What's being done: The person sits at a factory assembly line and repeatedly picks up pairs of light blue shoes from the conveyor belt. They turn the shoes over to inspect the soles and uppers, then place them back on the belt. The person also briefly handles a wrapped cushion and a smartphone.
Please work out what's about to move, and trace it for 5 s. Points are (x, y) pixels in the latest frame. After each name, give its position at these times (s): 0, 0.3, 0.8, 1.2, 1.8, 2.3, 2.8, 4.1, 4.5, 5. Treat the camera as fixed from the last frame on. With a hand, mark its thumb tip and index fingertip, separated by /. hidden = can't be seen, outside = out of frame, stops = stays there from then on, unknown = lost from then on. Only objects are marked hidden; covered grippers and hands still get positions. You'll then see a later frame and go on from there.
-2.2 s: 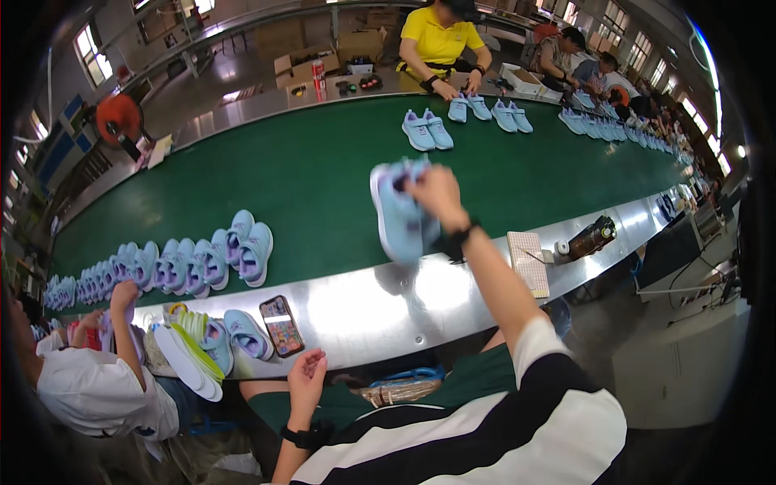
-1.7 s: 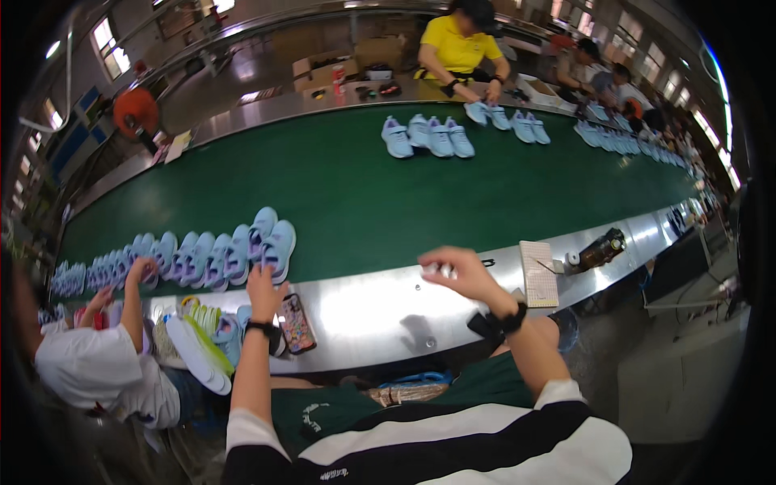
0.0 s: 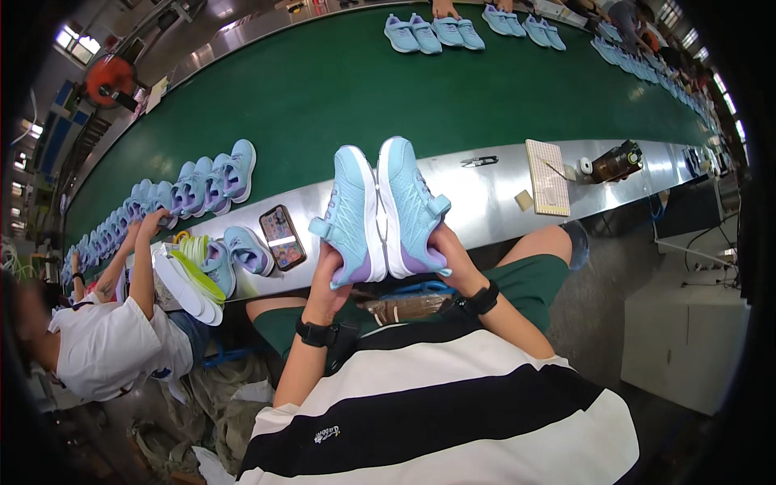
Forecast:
pair of light blue shoes: (381, 212) (377, 206) (367, 196) (372, 200) (384, 215) (390, 226) (413, 178) (438, 50) stops
pair of light blue shoes: (234, 173) (234, 173) (234, 173) (234, 173) (234, 173) (234, 173) (234, 173) (377, 177) (425, 207) (442, 161)
left hand: (342, 252)/(335, 221) (342, 263)/(328, 229) (341, 248)/(307, 205) (330, 255)/(308, 214) (347, 228)/(342, 213) (346, 238)/(347, 241) (355, 245)/(359, 241) (346, 210)/(335, 196) (380, 245)/(374, 227) (385, 227)/(361, 187)
right hand: (423, 238)/(410, 218) (433, 243)/(433, 196) (417, 238)/(419, 175) (426, 245)/(426, 184) (416, 222)/(423, 194) (392, 251)/(392, 246) (411, 160)/(424, 156) (412, 224)/(431, 195) (448, 231)/(444, 221) (464, 213)/(469, 170)

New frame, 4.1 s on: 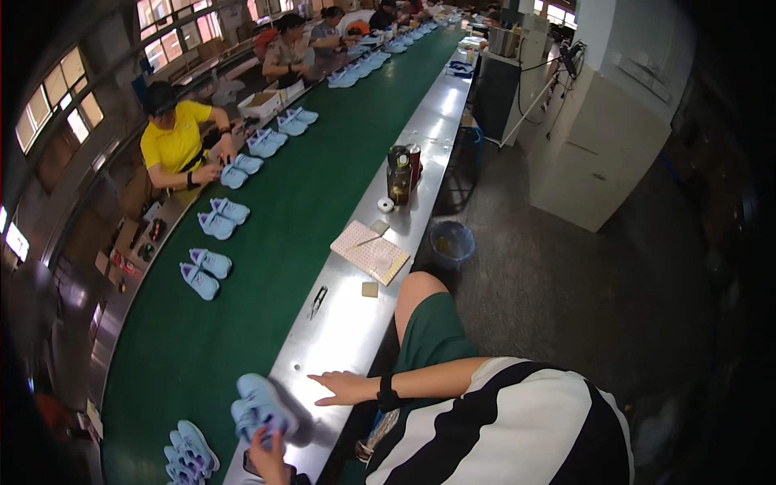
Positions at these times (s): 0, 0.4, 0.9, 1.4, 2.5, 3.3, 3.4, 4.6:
pair of light blue shoes: (263, 410) (309, 402) (270, 407) (283, 408) (301, 408) (326, 412) (328, 412) (189, 255)
pair of light blue shoes: (192, 451) (192, 451) (192, 451) (192, 451) (192, 451) (192, 451) (192, 451) (201, 426)
left hand: (277, 436)/(262, 432) (323, 432)/(307, 423) (298, 440)/(260, 431) (278, 436)/(264, 426) (339, 433)/(314, 434) (325, 450)/(313, 442) (325, 450)/(314, 441) (235, 440)/(212, 435)
right hand: (318, 409)/(310, 374) (347, 381)/(339, 375) (325, 390)/(298, 357) (307, 393)/(295, 357) (303, 400)/(296, 403) (329, 419)/(317, 414) (331, 420)/(320, 414) (341, 401)/(329, 390)

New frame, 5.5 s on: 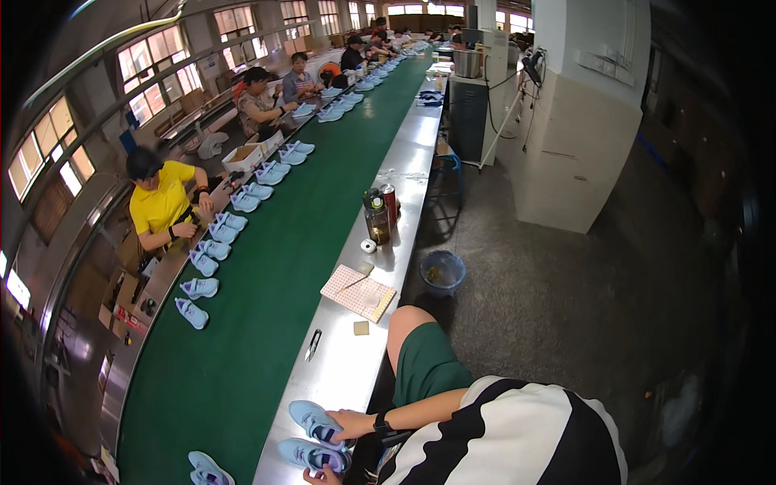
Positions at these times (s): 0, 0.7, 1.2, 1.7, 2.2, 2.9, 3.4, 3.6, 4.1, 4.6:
pair of light blue shoes: (315, 436) (296, 425) (295, 413) (303, 415) (321, 425) (198, 334) (187, 331) stops
pair of light blue shoes: (209, 470) (209, 470) (209, 470) (209, 470) (209, 470) (209, 470) (212, 455) (219, 450) (316, 426) (318, 428)
left hand: (327, 464)/(311, 467) (307, 469)/(287, 459) (305, 447)/(285, 441) (294, 443)/(288, 440) (316, 456)/(316, 450) (331, 455)/(326, 454) (332, 455)/(327, 455) (334, 456)/(327, 456) (328, 458)/(310, 457) (325, 458)/(315, 451)
right hand: (332, 436)/(326, 415) (341, 419)/(315, 409) (320, 403)/(302, 375) (313, 402)/(309, 384) (339, 430)/(336, 432) (173, 315)/(179, 300) (256, 462)/(235, 457) (261, 463)/(243, 452) (358, 437)/(343, 426) (345, 410)/(336, 405)

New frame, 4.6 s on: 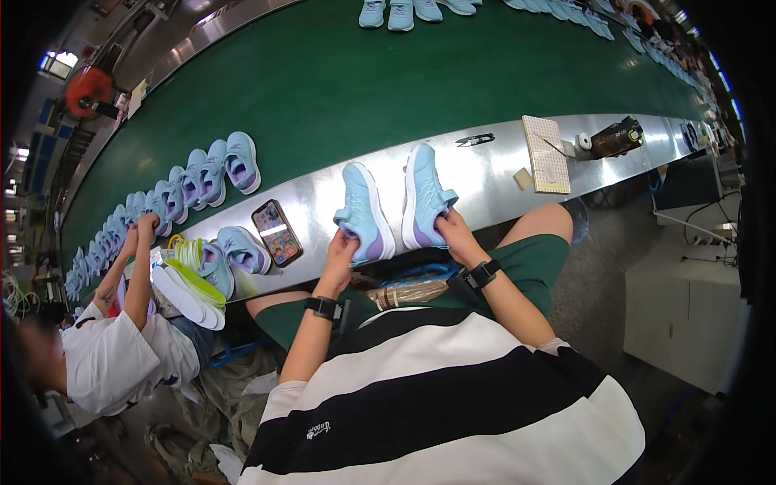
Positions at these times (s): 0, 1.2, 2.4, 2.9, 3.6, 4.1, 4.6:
pair of light blue shoes: (394, 206) (376, 205) (375, 201) (368, 198) (365, 16) stops
pair of light blue shoes: (229, 166) (229, 166) (229, 166) (229, 166) (229, 166) (236, 158) (314, 195)
left hand: (361, 235)/(356, 218) (333, 217)/(327, 207) (337, 246)/(325, 213) (321, 234)/(320, 221) (325, 247)/(317, 232) (327, 249)/(315, 231) (311, 242)/(306, 229)
right hand: (430, 218)/(425, 203) (402, 190)/(407, 172) (404, 222)/(402, 191) (358, 211)/(360, 211) outside (262, 201)/(245, 173) (348, 234)/(347, 210)

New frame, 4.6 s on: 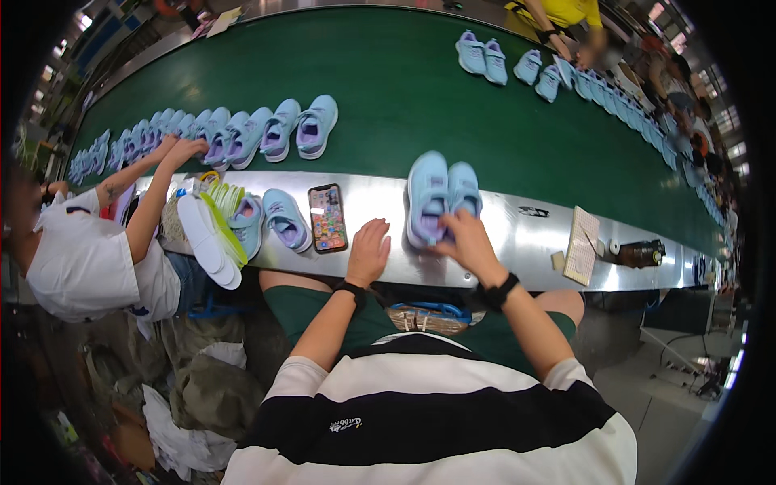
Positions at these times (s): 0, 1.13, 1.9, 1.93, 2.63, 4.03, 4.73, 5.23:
pair of light blue shoes: (441, 201) (456, 223) (446, 223) (445, 226) (430, 234) (489, 57) stops
pair of light blue shoes: (299, 129) (299, 129) (299, 129) (299, 129) (299, 129) (345, 130) (418, 228) (399, 220)
left hand: (387, 239)/(387, 225) (405, 260)/(410, 217) (422, 242)/(401, 207) (422, 238)/(401, 209) (389, 242)/(396, 239) (377, 252)/(375, 240) (384, 243)/(375, 215) (360, 236)/(360, 225)
right hand: (431, 246)/(439, 225) (486, 271)/(506, 233) (479, 248)/(493, 219) (480, 242)/(490, 218) (445, 262)/(434, 244) (330, 173)/(336, 151) (427, 259)/(446, 240) (427, 254)/(427, 224)

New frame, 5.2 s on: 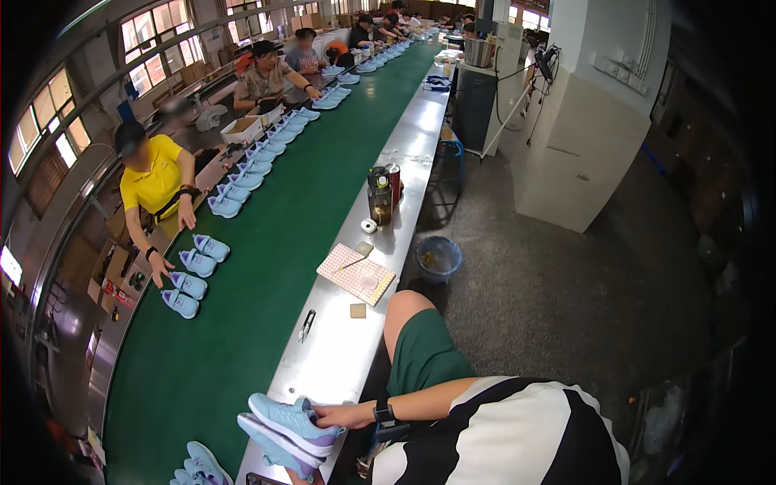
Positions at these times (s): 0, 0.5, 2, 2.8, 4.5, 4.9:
pair of light blue shoes: (287, 433) (284, 410) (305, 404) (220, 312) (195, 253) (195, 253)
pair of light blue shoes: (204, 466) (204, 466) (204, 466) (204, 466) (311, 379) (313, 379)
left hand: (296, 461)/(290, 455) (303, 455)/(268, 444) (302, 435)/(293, 432) (314, 430)/(308, 427) (308, 430)/(303, 430) (322, 423)/(308, 420)
right hand: (315, 428)/(296, 414) (332, 399)/(297, 387) (306, 414)/(307, 411) (199, 295)/(204, 285) (357, 415)/(338, 404) (337, 389)/(323, 367)

